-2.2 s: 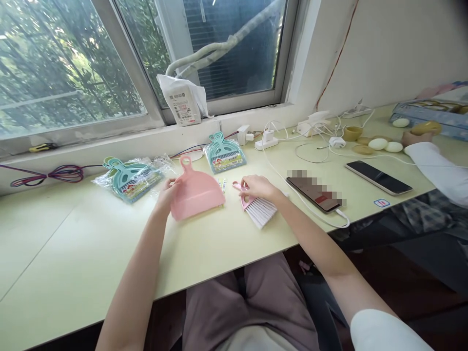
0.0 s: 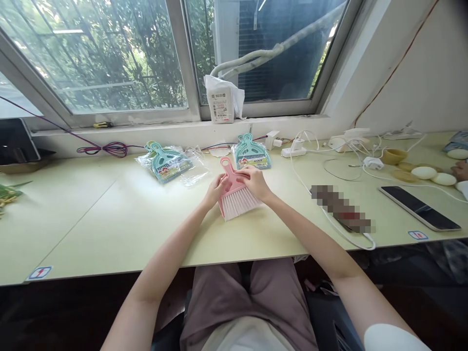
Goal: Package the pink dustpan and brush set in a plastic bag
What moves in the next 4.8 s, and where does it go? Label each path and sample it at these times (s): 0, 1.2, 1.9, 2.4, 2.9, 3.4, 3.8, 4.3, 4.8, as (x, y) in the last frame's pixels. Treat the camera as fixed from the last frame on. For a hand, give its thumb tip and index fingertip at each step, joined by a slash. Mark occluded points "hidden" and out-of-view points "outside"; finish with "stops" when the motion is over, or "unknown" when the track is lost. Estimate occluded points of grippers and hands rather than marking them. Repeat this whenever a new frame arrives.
pink dustpan: (236, 193) (233, 201) (237, 202) (240, 201) (236, 183) (221, 173) (225, 174) (226, 174) (229, 178)
pink brush with white bristles: (235, 193) (232, 197) (234, 199) (236, 199) (231, 183) (217, 173) (219, 174) (219, 174) (224, 175)
colorful paper label card: (245, 191) (245, 191) (245, 191) (245, 191) (245, 191) (245, 191) (243, 197) (242, 203) (237, 184)
left hand: (228, 176)/(230, 176) (228, 184)/(222, 182) (233, 186)/(226, 184) (233, 185)/(228, 181) (224, 185)/(224, 175) (214, 179)/(210, 171) (216, 180)/(211, 171) (216, 180)/(212, 172) (223, 182)/(219, 171)
right hand: (236, 175)/(232, 172) (231, 185)/(239, 183) (234, 187)/(234, 183) (236, 185)/(234, 180) (246, 186)/(243, 181) (244, 188)/(244, 186) (244, 191)/(243, 186) (242, 197)/(239, 193) (241, 178)/(243, 176)

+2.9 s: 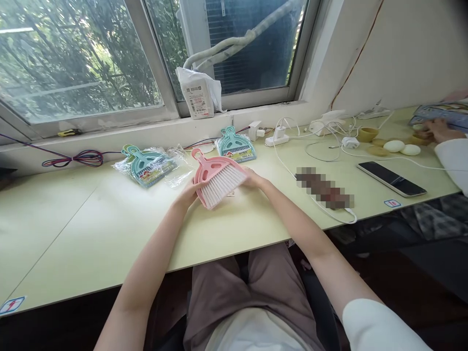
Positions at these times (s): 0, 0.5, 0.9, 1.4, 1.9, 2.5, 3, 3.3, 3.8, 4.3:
pink dustpan: (217, 178) (199, 170) (202, 170) (203, 171) (209, 173) (211, 173) (211, 173) (211, 172) (211, 170) (216, 167)
pink brush with white bristles: (218, 179) (202, 171) (205, 171) (205, 172) (210, 173) (212, 173) (212, 173) (212, 171) (212, 170) (217, 167)
colorful paper label card: (231, 193) (231, 193) (230, 192) (229, 198) (221, 179) (221, 179) (221, 180) (221, 178) (219, 174) (225, 171)
left hand: (209, 182)/(209, 172) (198, 177)/(194, 170) (201, 178)/(196, 170) (201, 178)/(197, 170) (207, 179)/(203, 169) (211, 185)/(206, 168) (213, 185)/(207, 168) (213, 184)/(204, 168) (213, 182)/(205, 168) (192, 180)/(189, 170)
right hand: (233, 180)/(230, 176) (232, 183)/(231, 180) (232, 185)/(230, 181) (230, 191)/(227, 188) (226, 173)/(229, 171) (227, 174)/(229, 172) (228, 176)/(229, 173) (230, 170)/(236, 163) (221, 177)/(222, 175) (228, 174)/(228, 170)

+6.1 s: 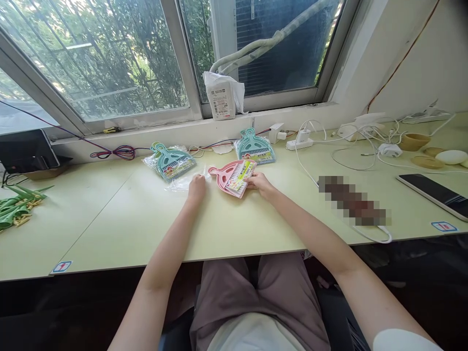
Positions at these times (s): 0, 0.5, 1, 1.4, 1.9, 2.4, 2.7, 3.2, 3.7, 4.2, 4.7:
pink dustpan: (233, 177) (230, 175) (231, 172) (235, 161) (232, 162) (228, 172) (228, 177) (230, 165) stops
pink brush with white bristles: (234, 176) (230, 175) (232, 171) (236, 160) (233, 161) (229, 171) (230, 176) (232, 164) stops
colorful paper label card: (241, 177) (238, 175) (240, 173) (244, 165) (242, 165) (239, 173) (239, 176) (241, 167) stops
clear plastic bag: (188, 180) (192, 163) (213, 151) (219, 144) (213, 160) (210, 172) (216, 176) (221, 163) (222, 157) (222, 159) (226, 158)
left hand: (200, 184)/(207, 183) (202, 179)/(210, 164) (210, 179)/(222, 162) (222, 179)/(227, 161) (191, 160)/(194, 161) (204, 167)/(202, 164) (210, 174)/(209, 168) (169, 160)/(185, 156) (190, 158)/(199, 151) (211, 168)/(212, 157) (226, 173)/(224, 164)
right hand: (244, 180)/(243, 176) (241, 178)/(240, 174) (242, 175)/(242, 171) (243, 169)/(246, 166) (240, 170)/(244, 167) (239, 176)/(241, 170) (240, 180)/(239, 173) (241, 169)/(244, 167) stops

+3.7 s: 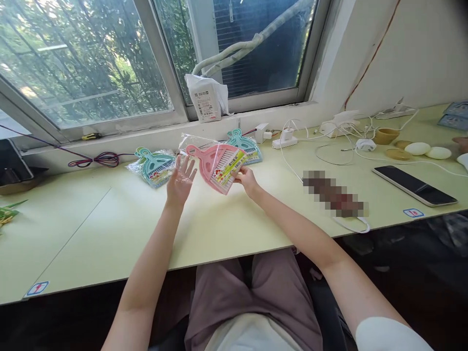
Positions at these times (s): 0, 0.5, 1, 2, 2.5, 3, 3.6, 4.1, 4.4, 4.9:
colorful paper label card: (230, 169) (226, 173) (227, 171) (229, 177) (228, 175) (230, 177) (227, 176) (224, 178) (230, 171) (229, 169)
clear plastic bag: (206, 161) (207, 162) (211, 161) (215, 165) (216, 166) (218, 167) (218, 164) (215, 165) (219, 159) (220, 155)
left hand: (173, 164)/(183, 155) (197, 172)/(197, 161) (212, 177)/(211, 167) (213, 179)/(210, 169) (214, 179)/(210, 167) (220, 180)/(212, 166) (217, 180)/(215, 172) (211, 175)/(214, 167) (223, 181)/(224, 171) (219, 177)/(220, 173)

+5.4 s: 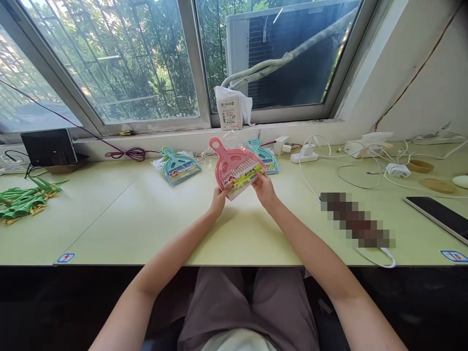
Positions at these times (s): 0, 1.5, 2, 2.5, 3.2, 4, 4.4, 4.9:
pink dustpan: (236, 170) (244, 165) (245, 164) (235, 174) (236, 172) (230, 173) (220, 173) (228, 178)
pink brush with white bristles: (237, 170) (244, 164) (245, 163) (235, 173) (237, 171) (230, 172) (221, 172) (228, 176)
colorful paper label card: (244, 178) (248, 173) (249, 172) (240, 181) (242, 179) (235, 179) (225, 178) (231, 183)
clear plastic bag: (236, 165) (243, 163) (244, 162) (235, 172) (235, 171) (229, 172) (221, 174) (228, 179)
left hand: (234, 184)/(234, 184) (241, 190)/(251, 203) (224, 185)/(235, 183) (231, 185)/(232, 180) (233, 185)/(234, 180) (226, 183)/(224, 180) (214, 181)/(216, 176) (220, 186)/(221, 184)
right hand: (256, 171)/(257, 169) (254, 175)/(258, 171) (254, 175)/(257, 171) (246, 180)/(248, 178) (248, 179)/(251, 176) (245, 185)/(244, 178) (251, 180)/(244, 160) (248, 176)/(243, 175)

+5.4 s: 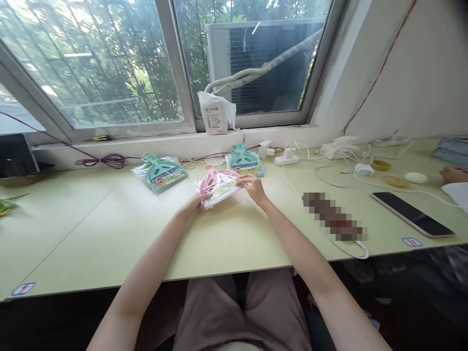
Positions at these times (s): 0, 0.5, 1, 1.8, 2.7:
left hand: (214, 194)/(217, 187) (215, 194)/(218, 187) (216, 195)/(218, 186) (212, 185)/(208, 181) (209, 189)/(207, 186)
right hand: (237, 181)/(235, 185) (237, 181)/(236, 175) (236, 184)/(237, 184) stops

